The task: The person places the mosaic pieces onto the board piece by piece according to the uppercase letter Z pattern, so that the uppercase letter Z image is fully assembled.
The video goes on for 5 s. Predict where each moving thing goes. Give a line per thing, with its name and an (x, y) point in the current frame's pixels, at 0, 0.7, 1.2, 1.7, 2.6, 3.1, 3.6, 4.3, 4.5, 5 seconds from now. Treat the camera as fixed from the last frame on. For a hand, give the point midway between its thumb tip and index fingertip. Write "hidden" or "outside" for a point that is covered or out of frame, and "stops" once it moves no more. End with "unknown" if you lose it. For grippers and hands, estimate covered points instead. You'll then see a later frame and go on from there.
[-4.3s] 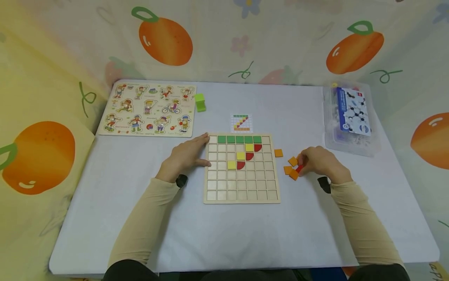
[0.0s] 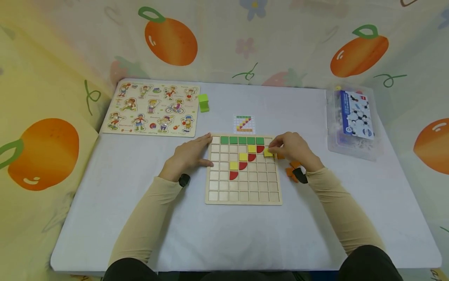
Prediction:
yellow square tile: (268, 153) (228, 171) (224, 176) stops
orange square tile: (281, 156) (281, 156) (281, 156) (281, 156) (281, 155) (279, 150) (249, 167) (224, 185) stops
right hand: (265, 150) (226, 169) (221, 174) (234, 160) (276, 155) (276, 149) (245, 163) (220, 183) (219, 184) (228, 173)

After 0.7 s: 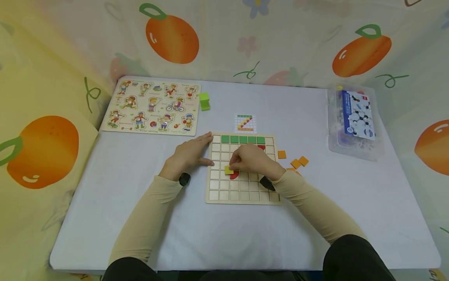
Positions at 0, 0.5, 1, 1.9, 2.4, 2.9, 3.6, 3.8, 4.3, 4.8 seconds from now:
orange square tile: (282, 155) (282, 155) (282, 155) (282, 154) (280, 150) (250, 166) (225, 184) stops
right hand: (227, 168) (222, 173) (235, 159) (277, 155) (277, 148) (246, 162) (221, 183) (220, 183) (229, 172) (275, 158)

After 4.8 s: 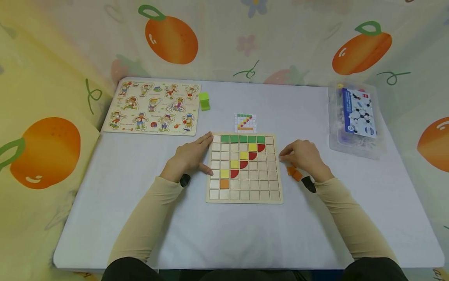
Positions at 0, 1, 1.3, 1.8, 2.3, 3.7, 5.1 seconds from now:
orange square tile: (304, 160) (305, 161) (303, 157) (265, 160) (242, 173) (235, 184) (235, 184)
orange square tile: (296, 163) (296, 163) (296, 163) (296, 163) (296, 163) hidden (287, 158)
right hand: (275, 157) (300, 161) (301, 158) (264, 159) (240, 171) (264, 162) (285, 158)

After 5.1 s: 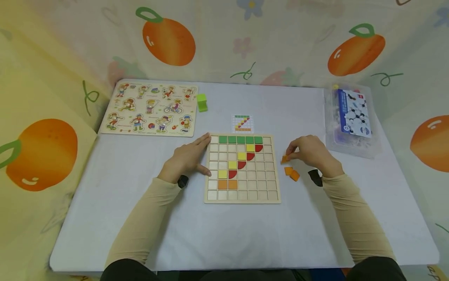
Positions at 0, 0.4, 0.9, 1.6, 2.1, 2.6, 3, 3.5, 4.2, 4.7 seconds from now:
orange square tile: (285, 158) (262, 164) (245, 179) (242, 184) stops
orange square tile: (288, 171) (288, 171) (288, 171) (288, 171) (288, 171) (289, 171) (293, 164) (276, 165) (253, 184) (253, 185)
right hand: (282, 158) (260, 163) (243, 177) (239, 181) (268, 164) (282, 171) (287, 164) (271, 163) (248, 182) (249, 183)

